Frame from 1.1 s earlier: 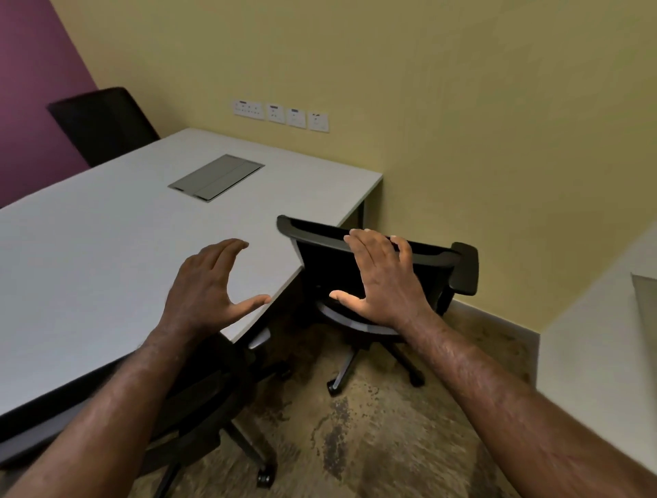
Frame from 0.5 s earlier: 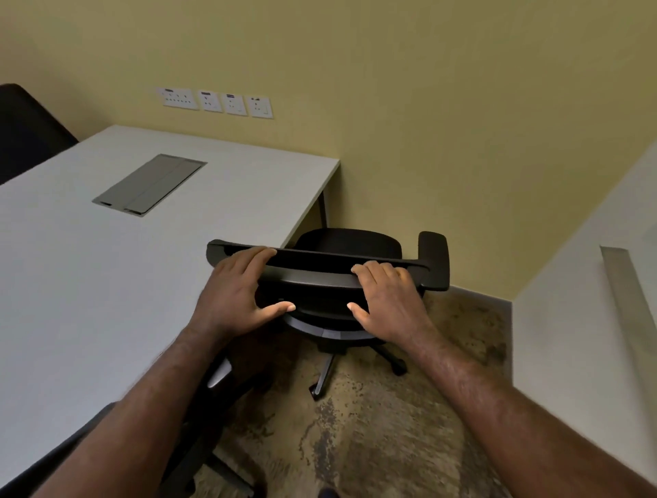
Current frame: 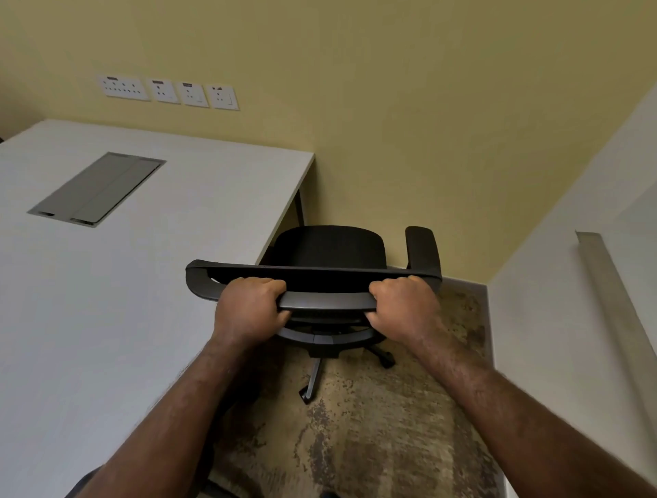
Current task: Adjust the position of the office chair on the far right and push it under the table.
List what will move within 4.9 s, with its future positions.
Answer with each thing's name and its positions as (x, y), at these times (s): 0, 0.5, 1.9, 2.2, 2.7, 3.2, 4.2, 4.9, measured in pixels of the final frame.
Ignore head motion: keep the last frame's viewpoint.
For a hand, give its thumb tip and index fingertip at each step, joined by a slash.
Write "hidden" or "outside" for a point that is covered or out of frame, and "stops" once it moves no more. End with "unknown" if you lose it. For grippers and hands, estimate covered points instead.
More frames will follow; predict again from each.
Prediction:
black office chair: (324, 292) (332, 304) (337, 328) (337, 328) (337, 328) (346, 320) (359, 315) (350, 325)
left hand: (283, 315)/(279, 307) (282, 333)/(282, 329) (368, 267)/(350, 233) (420, 238)/(410, 210) (454, 264)/(440, 249) (454, 306)/(422, 276) (460, 303)/(433, 279) (446, 329)/(416, 305)
right hand: (368, 313)/(379, 307) (378, 331)/(390, 325) (451, 267)/(471, 253) (503, 272)/(515, 265) (482, 269)/(490, 263) (445, 274)/(455, 277) (439, 266)/(447, 268) (428, 291)/(435, 296)

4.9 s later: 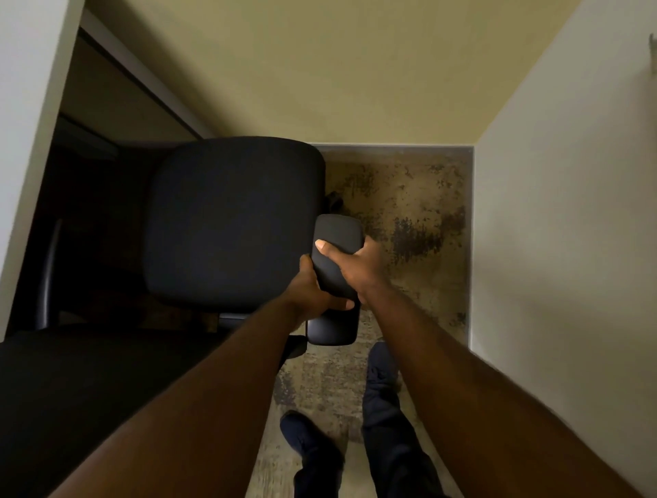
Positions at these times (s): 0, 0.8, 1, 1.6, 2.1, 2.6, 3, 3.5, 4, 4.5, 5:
black office chair: (221, 303) (195, 324) (195, 324) (195, 324) (167, 315) (176, 301) (170, 280) (146, 265) (132, 227) (104, 200) (91, 184)
left hand: (352, 302)/(315, 255) (226, 281)/(202, 215) (127, 343)/(98, 245) unknown
right hand: (318, 241)/(344, 234) (279, 267)/(302, 214) (196, 316)/(222, 243) unknown

